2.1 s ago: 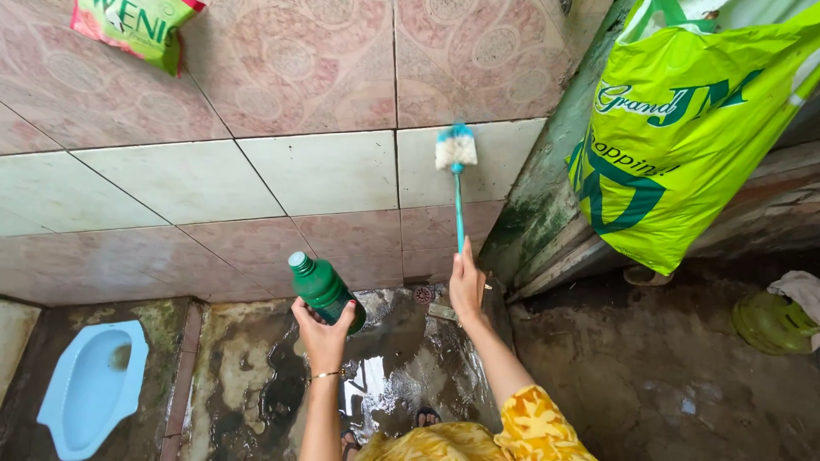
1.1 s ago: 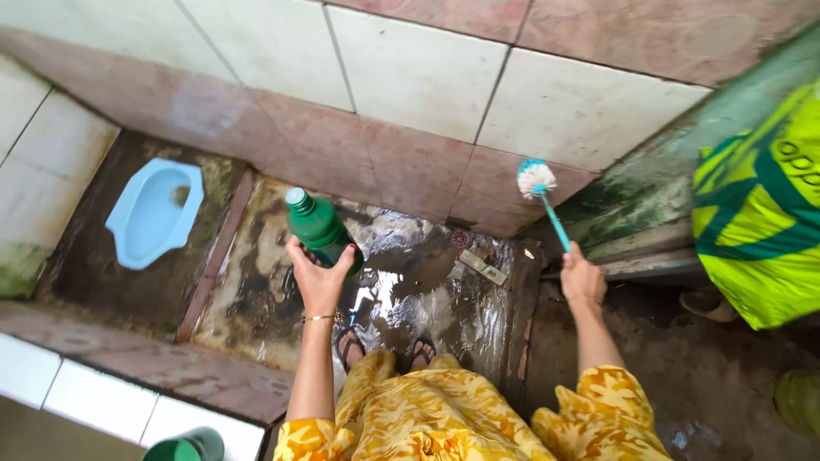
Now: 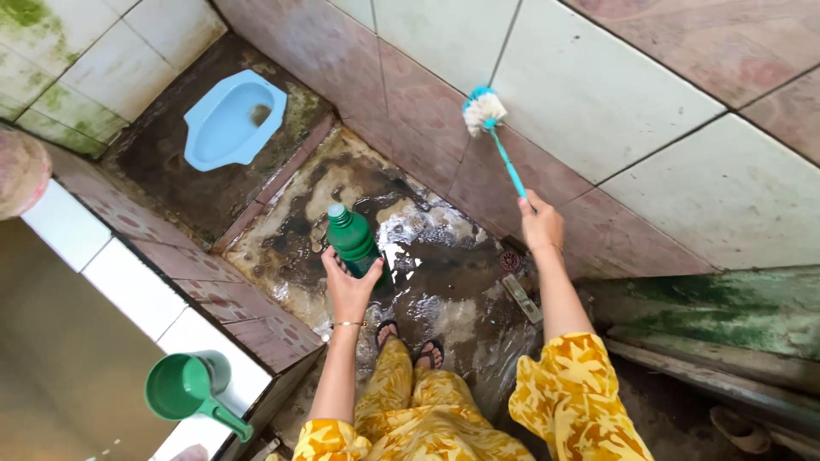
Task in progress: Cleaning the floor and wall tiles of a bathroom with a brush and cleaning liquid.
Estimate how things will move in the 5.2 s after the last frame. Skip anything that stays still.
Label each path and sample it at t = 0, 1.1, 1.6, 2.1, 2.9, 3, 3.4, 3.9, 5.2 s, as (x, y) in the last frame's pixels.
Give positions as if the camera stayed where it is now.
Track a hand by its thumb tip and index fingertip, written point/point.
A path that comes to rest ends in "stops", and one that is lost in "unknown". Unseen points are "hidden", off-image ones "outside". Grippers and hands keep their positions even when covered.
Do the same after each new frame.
green cleaning liquid bottle: (354, 243) (363, 361) (334, 403) (318, 419) (316, 440) (318, 439) (320, 421) (315, 418) hidden
teal toilet brush with white bristles: (501, 150) (417, 261) (336, 365) (331, 352) (328, 355) (312, 358) (344, 330) (324, 344) (331, 330)
left hand: (379, 260)/(339, 242) (380, 358)/(357, 366) (336, 401)/(336, 400) (316, 420)/(313, 415) (323, 440)/(314, 435) (325, 438)/(315, 434) (328, 419)/(317, 421) (321, 415)/(312, 417) unknown
right hand: (523, 203)/(528, 195) (443, 284)/(442, 280) (374, 354)/(366, 348) (362, 337)/(350, 335) (361, 338)/(347, 337) (353, 342)/(341, 338) (372, 333)/(368, 324) (345, 351)/(337, 344) (342, 336)/(340, 333)

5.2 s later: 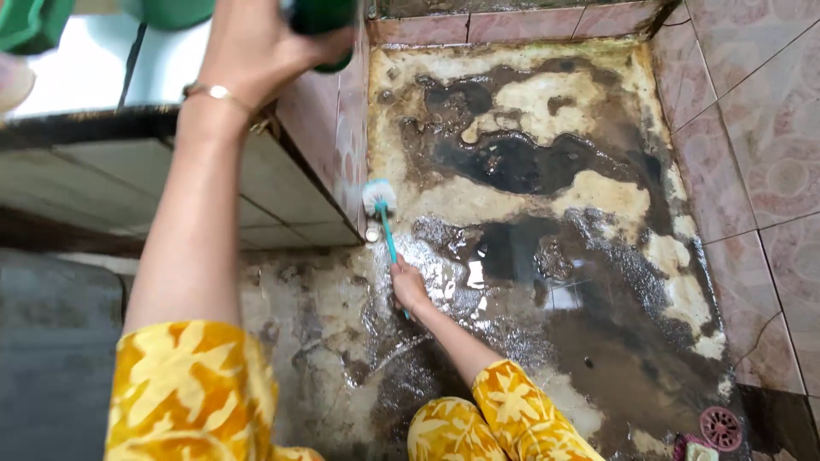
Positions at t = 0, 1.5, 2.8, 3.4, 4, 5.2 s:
teal toilet brush with white bristles: (387, 234) (358, 165) (328, 130) (334, 132) (357, 169) (338, 198)
right hand: (392, 256)/(391, 252) (365, 223)/(363, 215) (336, 209)/(338, 185) (340, 193)/(346, 167) (355, 188)/(359, 179) (349, 275)/(353, 249)

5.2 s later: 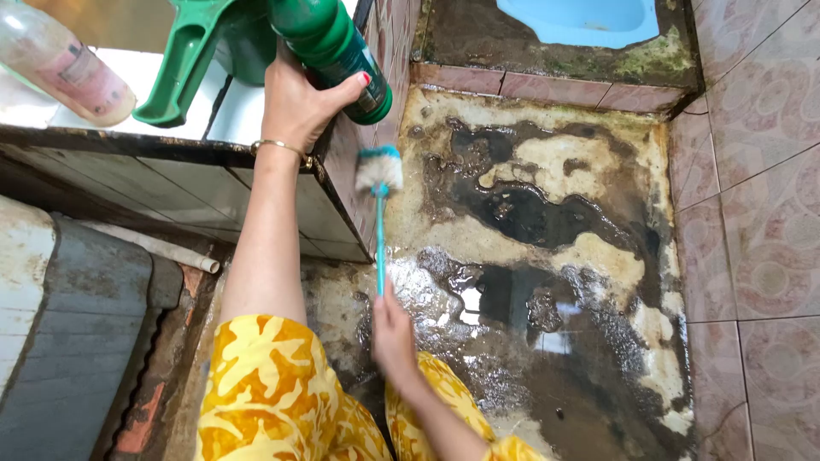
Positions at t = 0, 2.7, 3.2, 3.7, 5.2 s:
green cleaning liquid bottle: (333, 49) hidden hidden hidden outside
teal toilet brush with white bristles: (381, 233) (629, 445) outside (564, 284) (475, 142)
right hand: (379, 303)/(384, 280) outside outside (577, 335)/(580, 330) (491, 164)/(492, 168)

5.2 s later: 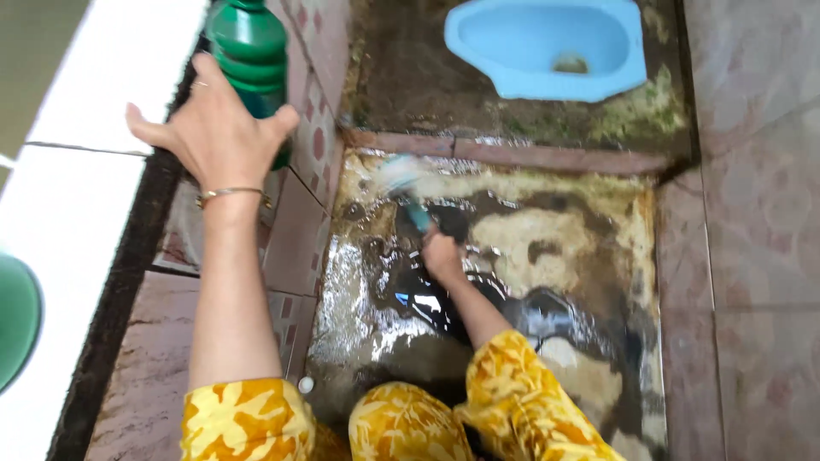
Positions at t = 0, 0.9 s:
teal toilet brush with white bristles: (415, 207) (421, 109)
right hand: (435, 235)/(437, 236) (444, 158)/(444, 157)

